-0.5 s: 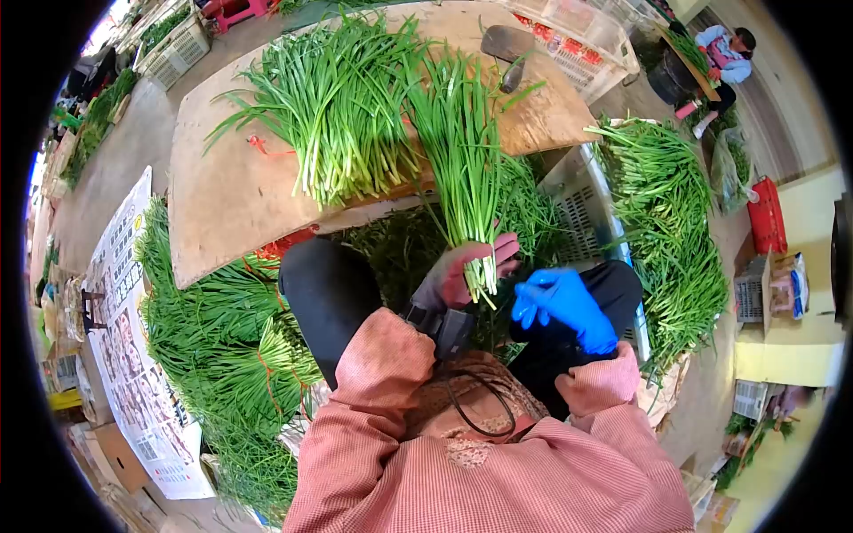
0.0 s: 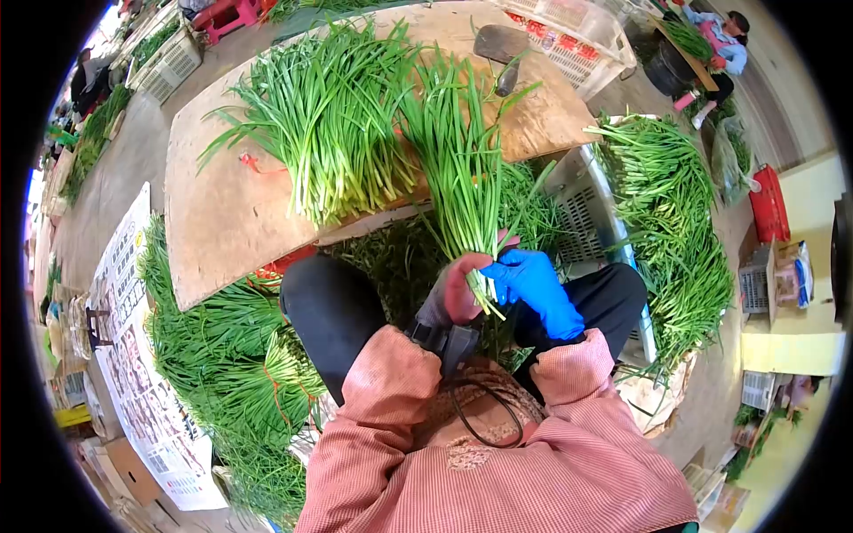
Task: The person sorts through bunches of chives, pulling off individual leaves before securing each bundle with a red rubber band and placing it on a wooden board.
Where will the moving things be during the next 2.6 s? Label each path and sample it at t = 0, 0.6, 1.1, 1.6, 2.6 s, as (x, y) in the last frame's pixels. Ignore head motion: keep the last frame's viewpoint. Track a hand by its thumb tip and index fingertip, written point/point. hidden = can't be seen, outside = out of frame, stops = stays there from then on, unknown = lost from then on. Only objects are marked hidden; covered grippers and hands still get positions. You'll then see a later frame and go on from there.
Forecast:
left hand: (487, 272)/(498, 244) (489, 247)/(495, 230) (494, 250)/(491, 227) (488, 244)/(486, 223) (480, 246)/(488, 223)
right hand: (485, 265)/(493, 276) (512, 268)/(517, 272) (535, 261)/(531, 269) (505, 287)/(496, 298) (529, 310)/(535, 305)

